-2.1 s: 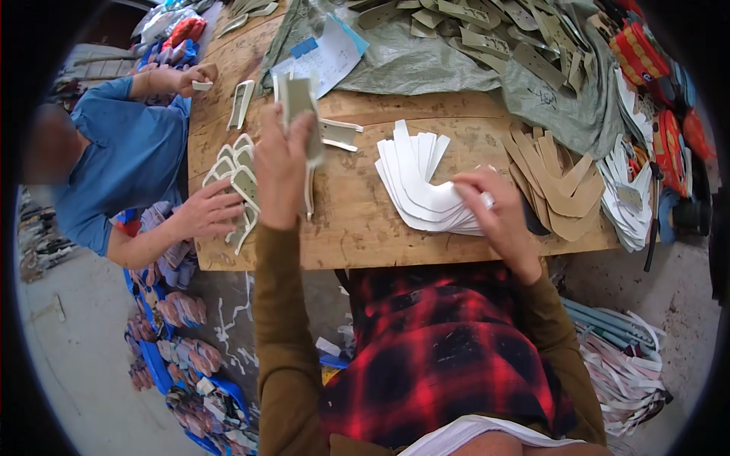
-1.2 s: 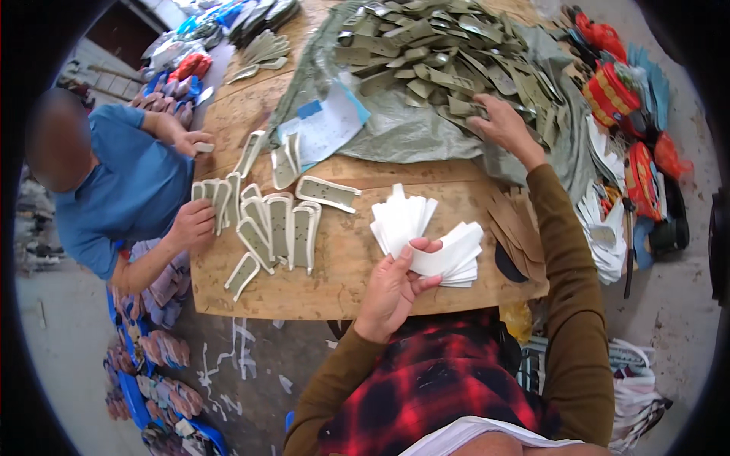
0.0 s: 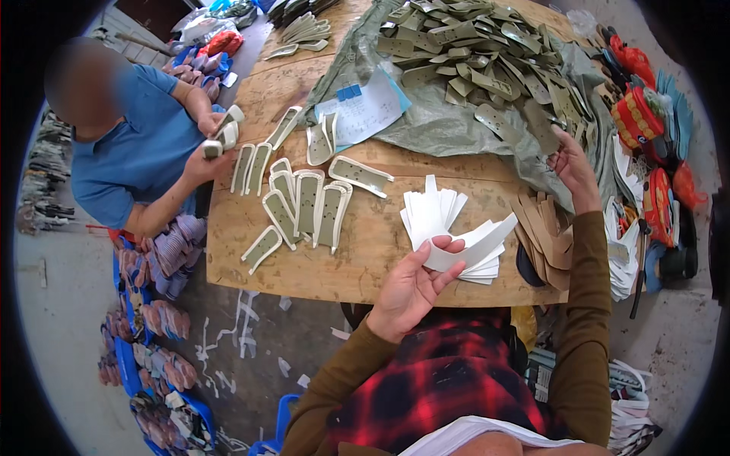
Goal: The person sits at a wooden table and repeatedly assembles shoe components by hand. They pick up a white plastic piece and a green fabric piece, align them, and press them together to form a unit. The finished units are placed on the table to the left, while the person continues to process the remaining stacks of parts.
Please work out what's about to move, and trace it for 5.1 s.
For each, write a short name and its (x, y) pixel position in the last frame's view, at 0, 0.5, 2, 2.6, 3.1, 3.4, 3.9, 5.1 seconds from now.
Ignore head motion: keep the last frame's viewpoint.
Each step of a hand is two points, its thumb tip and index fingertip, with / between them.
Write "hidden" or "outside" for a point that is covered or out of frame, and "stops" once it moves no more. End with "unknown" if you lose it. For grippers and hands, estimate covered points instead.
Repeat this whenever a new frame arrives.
white U-shaped strip: (454, 258) (468, 262) (451, 258) (453, 246) (472, 252) (468, 250) (458, 289) (455, 310)
green perforated insert: (541, 125) (556, 209) (484, 245) (478, 276) (477, 272) (473, 264) (481, 261) (470, 275)
left hand: (422, 242)/(447, 239) (439, 242)/(465, 242) (438, 242)/(464, 233) (443, 238)/(443, 236) (451, 266)/(456, 253) (442, 262)/(449, 249) (450, 254)/(466, 252) (463, 275)/(454, 283)
right hand: (557, 129)/(545, 131) (563, 216)/(547, 206) (472, 262)/(472, 235) (483, 278)/(482, 266) (477, 278)/(477, 264) (471, 272)/(475, 259) (472, 284)/(469, 252) (467, 296)/(460, 272)

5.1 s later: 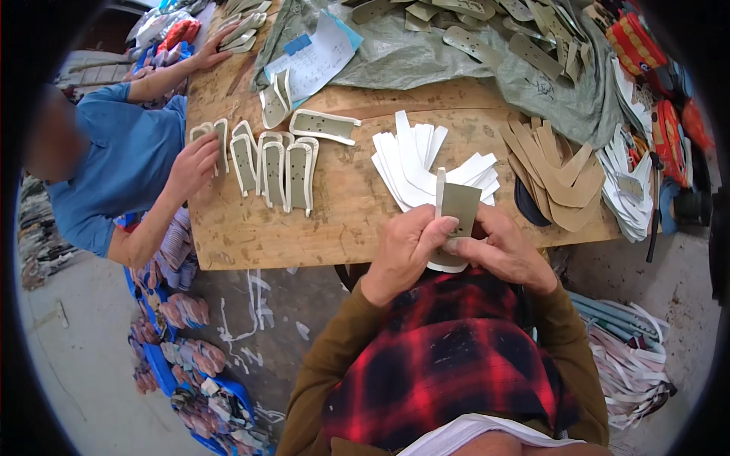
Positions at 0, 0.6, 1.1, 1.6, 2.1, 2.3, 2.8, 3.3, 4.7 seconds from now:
white U-shaped strip: (443, 266) (439, 197) (437, 202) (446, 207) (430, 197) (443, 238) (363, 141) (296, 53) (296, 53)
green perforated insert: (455, 222) (422, 235) (435, 237) (452, 217) (440, 193) (448, 229) (358, 139) (297, 54) (297, 54)
white U-shaped strip: hidden hidden hidden hidden hidden hidden (425, 183) (425, 183) (430, 204)
left hand: (449, 221)/(442, 230) (432, 229)/(421, 211) (427, 227)/(422, 228) (436, 214)/(434, 209) (444, 210)/(436, 198) (457, 230)/(460, 221) (369, 134)/(361, 126) (314, 100)/(304, 92) (410, 185)/(436, 180)
right hand: (456, 247)/(446, 218) (460, 226)/(448, 201) (455, 204)/(443, 196) (474, 200)/(454, 193) (481, 190)/(463, 182) (460, 200)/(461, 208) (503, 158)/(485, 173) (441, 197)/(443, 185) (554, 69)/(562, 57)

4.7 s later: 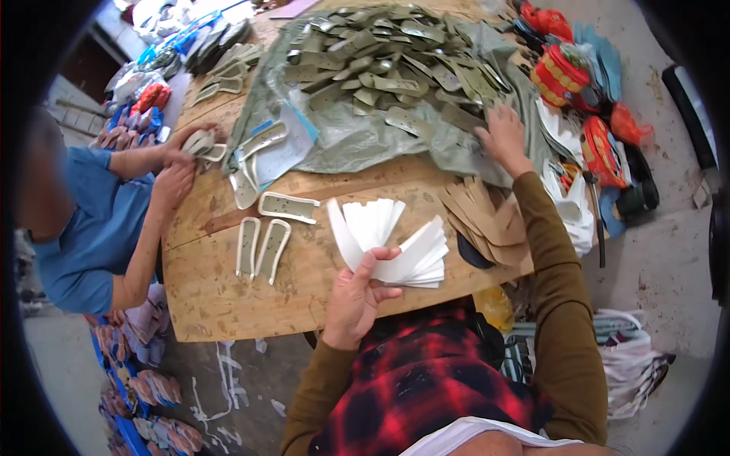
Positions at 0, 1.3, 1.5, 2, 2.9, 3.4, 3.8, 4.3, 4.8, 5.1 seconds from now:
white U-shaped strip: (382, 269) (365, 264) (372, 267) (379, 274) (388, 254) (390, 258) (388, 298) (384, 309) (381, 254) (384, 257)
green perforated insert: (462, 117) (461, 166) (409, 247) (406, 254) (404, 281) (397, 275) (401, 273) (392, 278) (374, 279) (383, 290)
left hand: (364, 255)/(385, 248) (336, 253)/(361, 235) (354, 252)/(379, 234) (361, 256)/(388, 239) (374, 268)/(374, 261) (372, 284)/(377, 266) (376, 274)/(386, 261) (379, 251)/(381, 246) (386, 281)/(374, 264) (383, 289)/(377, 283)
right hand: (480, 129)/(487, 116) (445, 192)/(446, 179) (411, 259)/(400, 232) (407, 270)/(392, 246) (417, 282)/(411, 269) (409, 280)/(406, 268) (409, 289)/(400, 270) (398, 291)/(393, 271) (399, 262)/(389, 251) (396, 252)/(384, 254)

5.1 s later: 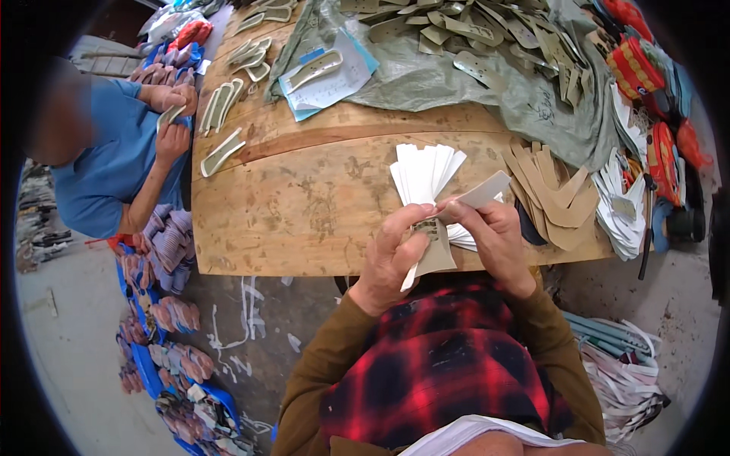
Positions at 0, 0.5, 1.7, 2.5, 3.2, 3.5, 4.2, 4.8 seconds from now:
white U-shaped strip: (439, 210) (446, 210) (450, 213) (443, 259) (463, 279) (464, 276) (463, 272) (461, 228)
green perforated insert: (432, 247) (450, 231) (452, 219) (447, 250) (464, 274) (463, 272) (462, 266) (459, 234)
left hand: (432, 245)/(427, 238) (438, 225)/(436, 220) (438, 236)/(436, 221) (457, 255)/(454, 245) (434, 260)/(432, 229) (447, 272)/(435, 254) (455, 264)/(448, 254) (448, 230)/(454, 232)
right hand: (453, 206)/(439, 206) (465, 208)/(452, 207) (477, 202)/(464, 209) (456, 206)/(461, 227) (453, 261)/(470, 263) (460, 253)/(454, 246) (459, 217)/(461, 223) (463, 218)/(455, 194)

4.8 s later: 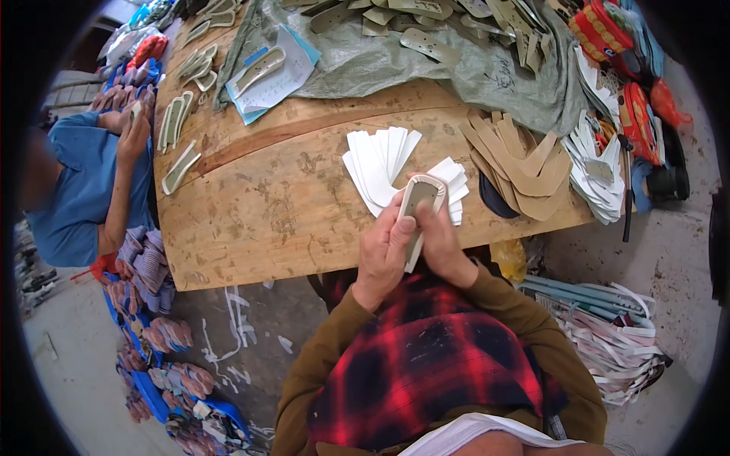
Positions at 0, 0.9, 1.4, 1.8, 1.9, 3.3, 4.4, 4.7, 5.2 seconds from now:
white U-shaped strip: (420, 211) (403, 207) (258, 181) (177, 168) stops
green perforated insert: (419, 217) (409, 233) (258, 184) (177, 170) stops
white U-shaped strip: hidden (383, 198) (383, 198) (385, 184) (391, 189) (370, 203) (382, 216) (382, 213) (398, 198)
green perforated insert: hidden hidden hidden hidden hidden (431, 292) (427, 195) (429, 195) (420, 228)
left hand: (407, 215)/(417, 215) (397, 224)/(428, 236) (273, 196)/(262, 182) (368, 224)/(361, 209) (396, 224)/(393, 212) (346, 190)/(377, 176) (374, 203)/(403, 183) (376, 205)/(402, 183) (378, 213)/(377, 202)
right hand: (422, 200)/(412, 176) (413, 197)/(400, 184) (414, 202)/(410, 180) (407, 196)/(407, 187) (416, 182)/(413, 170) (434, 293)/(425, 288) (424, 211)/(409, 187) (424, 214)/(419, 188) (432, 232)/(427, 215)

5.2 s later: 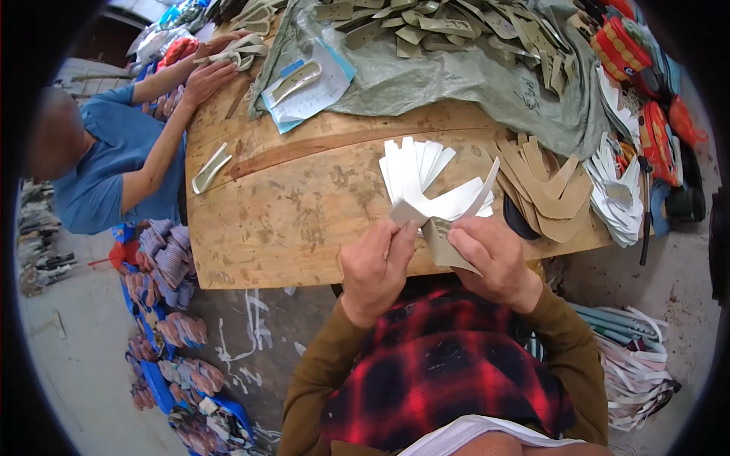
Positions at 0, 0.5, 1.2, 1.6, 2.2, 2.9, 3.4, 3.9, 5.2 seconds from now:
white U-shaped strip: (429, 215) (430, 218) (429, 275) (431, 275) (438, 211) (436, 217) (438, 218) (444, 223) (279, 185)
green perforated insert: (447, 245) (437, 236) (448, 237) (446, 241) (414, 255) (445, 237) (440, 214) (447, 226) (282, 186)
left hand: (409, 228)/(408, 218) (409, 243)/(411, 227) (430, 234)/(435, 231) (437, 224)/(441, 222) (423, 251)/(415, 231) (430, 237)/(432, 229) (427, 226)/(424, 215) (430, 238)/(427, 227) (292, 201)/(276, 188)
right hand: (457, 250)/(454, 233) (445, 243)/(445, 229) (441, 261)/(436, 233) (444, 257)/(436, 230) (450, 223)/(438, 214) (456, 217)/(441, 212) (500, 193)/(477, 185) (467, 207)/(452, 213) (434, 203)/(436, 191)

